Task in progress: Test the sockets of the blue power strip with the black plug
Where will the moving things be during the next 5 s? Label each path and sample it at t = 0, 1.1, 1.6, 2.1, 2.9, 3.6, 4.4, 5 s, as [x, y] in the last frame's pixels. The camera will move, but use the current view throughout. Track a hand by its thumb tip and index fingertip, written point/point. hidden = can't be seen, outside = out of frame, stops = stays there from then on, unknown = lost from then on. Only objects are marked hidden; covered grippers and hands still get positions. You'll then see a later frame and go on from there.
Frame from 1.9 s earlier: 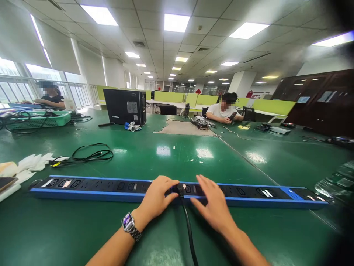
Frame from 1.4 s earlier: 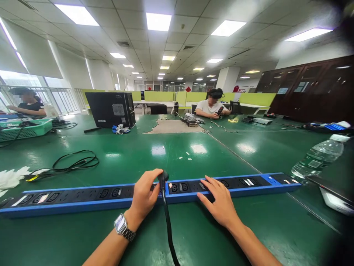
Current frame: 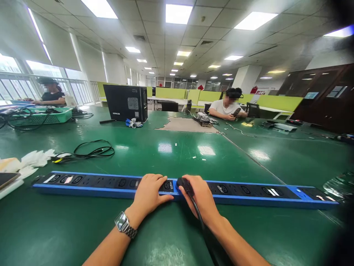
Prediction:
black plug with power cord: [184, 185] [216, 187] [217, 190] [200, 182] [181, 187] [222, 187] [207, 181] [218, 189]
left hand: [171, 197]/[167, 178] [212, 188]/[217, 180] [194, 201]/[195, 175] [168, 197]/[168, 179] [176, 191]/[184, 180] [216, 188]/[223, 181] [205, 182]/[210, 179] [210, 193]/[214, 176]
right hand: [181, 185]/[181, 178] [229, 187]/[228, 179] [212, 193]/[213, 177] [193, 182]/[193, 173] [223, 183]/[223, 179] [225, 189]/[222, 180] [222, 191]/[219, 183] [213, 196]/[214, 180]

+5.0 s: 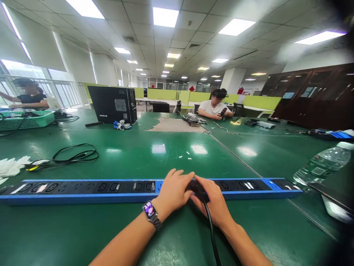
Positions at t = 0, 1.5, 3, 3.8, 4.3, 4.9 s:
black plug with power cord: [197, 188] [165, 183] [162, 185] [192, 179] [201, 186] [200, 186]
left hand: [189, 192]/[193, 175] [166, 184]/[172, 175] [157, 198]/[154, 177] [192, 181]/[194, 172] [196, 188]/[202, 181] [177, 195]/[176, 171]
right hand: [193, 195]/[194, 179] [207, 180]/[206, 178] [160, 186]/[161, 179] [196, 191]/[198, 176] [202, 192]/[202, 177] [197, 188]/[197, 180]

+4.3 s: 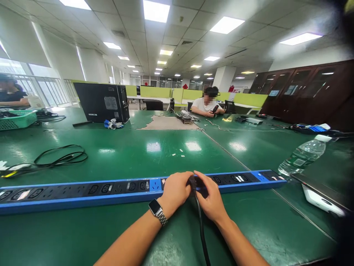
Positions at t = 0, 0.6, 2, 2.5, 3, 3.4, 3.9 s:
black plug with power cord: [193, 183] [193, 183] [157, 187] [191, 180] [194, 185] [174, 177] [153, 185]
left hand: [188, 185]/[195, 178] [170, 194]/[168, 169] [152, 188]/[159, 177] [188, 182]/[192, 175] [189, 187]/[192, 180] [150, 199]/[148, 180] [151, 198]/[150, 180]
right hand: [195, 189]/[194, 174] [190, 185]/[189, 177] [182, 184]/[183, 171] [197, 184]/[195, 176] [190, 189]/[190, 175] [175, 182]/[174, 172] [161, 186]/[151, 182]

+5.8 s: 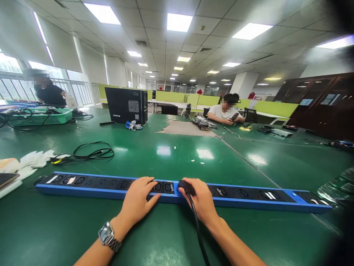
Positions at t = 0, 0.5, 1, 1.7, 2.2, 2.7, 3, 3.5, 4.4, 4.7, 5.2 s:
black plug with power cord: [186, 187] [184, 191] [217, 191] [221, 189] [181, 186] [186, 190] [215, 188] [220, 191] [181, 189] [185, 190] [218, 189]
left hand: [158, 193]/[158, 183] [178, 193]/[186, 182] [214, 191]/[219, 183] [173, 194]/[170, 177] [174, 198]/[172, 182] [185, 192]/[190, 182] [215, 189]/[217, 180] [217, 194]/[219, 186] [175, 200]/[175, 180] [181, 192]/[187, 182] [216, 190]/[219, 186]
right hand: [182, 189]/[183, 181] [202, 195]/[202, 179] [224, 195]/[219, 186] [217, 192]/[212, 180] [181, 188]/[178, 179] [217, 187]/[216, 178] [228, 189]/[223, 183] [224, 192]/[219, 183] [185, 190]/[179, 184] [219, 187]/[218, 183] [228, 188]/[222, 186]

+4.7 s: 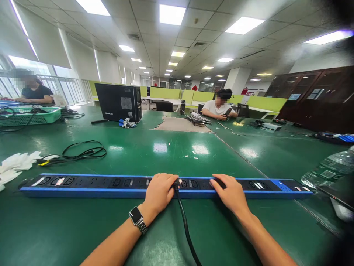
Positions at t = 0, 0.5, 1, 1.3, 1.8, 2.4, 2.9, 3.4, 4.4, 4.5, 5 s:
black plug with power cord: [176, 185] [209, 183] [209, 185] [215, 178] [174, 184] [205, 185] [212, 183] [185, 185] [196, 180] [205, 184] [208, 180]
left hand: [172, 188]/[178, 178] [206, 184]/[209, 179] [184, 198]/[185, 175] [149, 192]/[147, 177] [153, 192]/[151, 176] [198, 184]/[202, 175] [205, 189]/[211, 175] [165, 191]/[163, 171] [198, 184]/[198, 173] [208, 187]/[208, 177] [211, 185]/[210, 178]
right hand: [209, 181]/[208, 177] [218, 182]/[213, 180] [204, 187]/[201, 177] [209, 180]/[207, 172] [171, 187]/[169, 179] [214, 187]/[208, 179] [207, 188]/[207, 174] [181, 186]/[183, 179] [214, 185]/[211, 179] [215, 185]/[210, 179] [216, 183]/[211, 177]

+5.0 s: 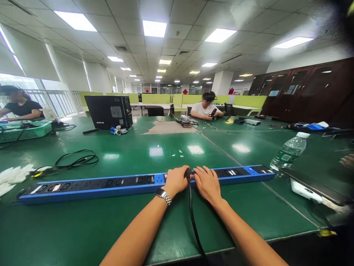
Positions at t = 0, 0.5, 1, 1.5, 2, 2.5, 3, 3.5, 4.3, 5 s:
black plug with power cord: [188, 173] [185, 177] [181, 178] [188, 180] [189, 184] [158, 183] [157, 182] [191, 180] [158, 184] [157, 186]
left hand: [190, 176]/[190, 171] [188, 180]/[189, 174] [184, 181]/[184, 174] [187, 182]/[187, 177] [173, 192]/[169, 169] [155, 192]/[150, 178] [154, 182]/[162, 173] [187, 182]/[192, 175] [153, 193]/[149, 179] [153, 186]/[161, 179]
right hand: [196, 175]/[193, 170] [197, 175]/[193, 174] [193, 175]/[191, 176] [193, 175]/[191, 176] [187, 186]/[184, 173] [153, 184]/[153, 179] [188, 174]/[186, 174] [195, 179]/[189, 172] [154, 185]/[154, 179] [191, 177]/[188, 174]

